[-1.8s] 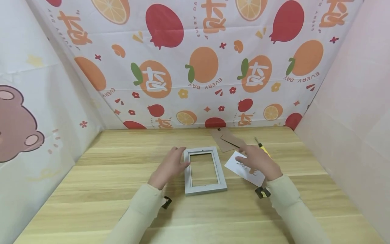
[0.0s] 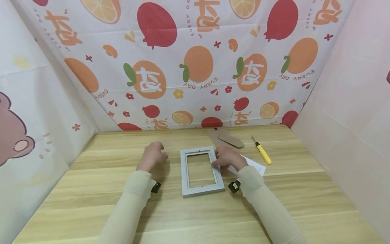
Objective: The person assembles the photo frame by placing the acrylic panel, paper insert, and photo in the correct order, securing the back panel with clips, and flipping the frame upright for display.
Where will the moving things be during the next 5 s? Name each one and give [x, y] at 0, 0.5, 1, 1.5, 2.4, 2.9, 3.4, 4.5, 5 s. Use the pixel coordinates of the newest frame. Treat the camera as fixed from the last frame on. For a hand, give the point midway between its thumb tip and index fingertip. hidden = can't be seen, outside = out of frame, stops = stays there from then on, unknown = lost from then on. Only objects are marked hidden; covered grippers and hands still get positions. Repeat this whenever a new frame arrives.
clear acrylic panel: hidden hidden hidden hidden [163, 158] [164, 152] [181, 158] [195, 167] [197, 168]
left hand: [154, 153] [146, 154] [150, 154] [147, 155] [142, 161] [143, 158] [158, 159] [170, 168] [173, 170]

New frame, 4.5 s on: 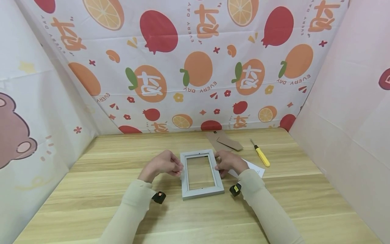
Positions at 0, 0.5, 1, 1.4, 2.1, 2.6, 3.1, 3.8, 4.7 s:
left hand: [170, 170] [173, 173] [174, 172] [177, 175] [177, 173] [178, 174] [178, 174] [172, 172] [174, 172]

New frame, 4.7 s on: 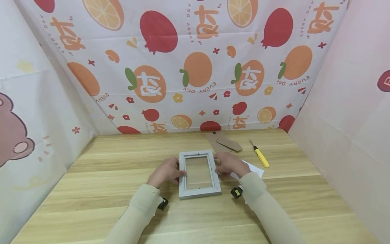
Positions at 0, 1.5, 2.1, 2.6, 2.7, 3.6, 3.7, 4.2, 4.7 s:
white printed photo sheet: [247, 169] [239, 169] stops
right hand: [205, 165] [232, 177] [229, 174] stops

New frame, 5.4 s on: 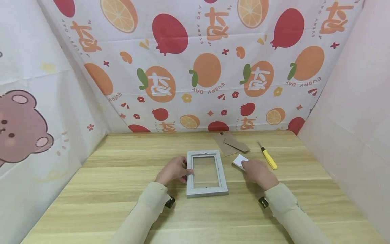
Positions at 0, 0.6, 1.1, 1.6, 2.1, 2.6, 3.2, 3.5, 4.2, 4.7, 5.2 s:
white printed photo sheet: [247, 167] [246, 166] [242, 160] [234, 160] [220, 156] [209, 163] [209, 169] [208, 169] [205, 170] stops
right hand: [237, 172] [238, 171] [239, 161] [223, 152] [211, 150] [203, 153] [206, 165] [206, 165] [203, 170] stops

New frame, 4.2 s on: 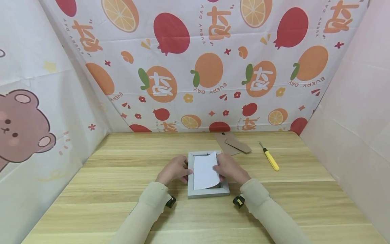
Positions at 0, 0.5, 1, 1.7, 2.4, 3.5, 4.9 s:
right hand: [204, 170] [203, 169] [204, 170] [204, 170] [204, 170] [196, 169] [206, 159]

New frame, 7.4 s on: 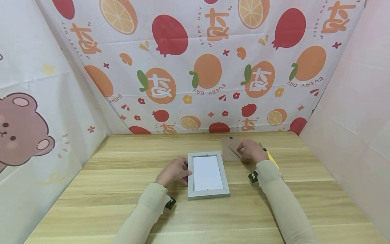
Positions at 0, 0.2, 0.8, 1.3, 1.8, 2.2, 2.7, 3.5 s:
brown back panel with stand: [234, 148] [234, 149] [230, 149] [223, 161] [215, 173] [210, 175] stops
right hand: [230, 155] [231, 155] [226, 157] [219, 169] [212, 179] [208, 182] [204, 183] [203, 183]

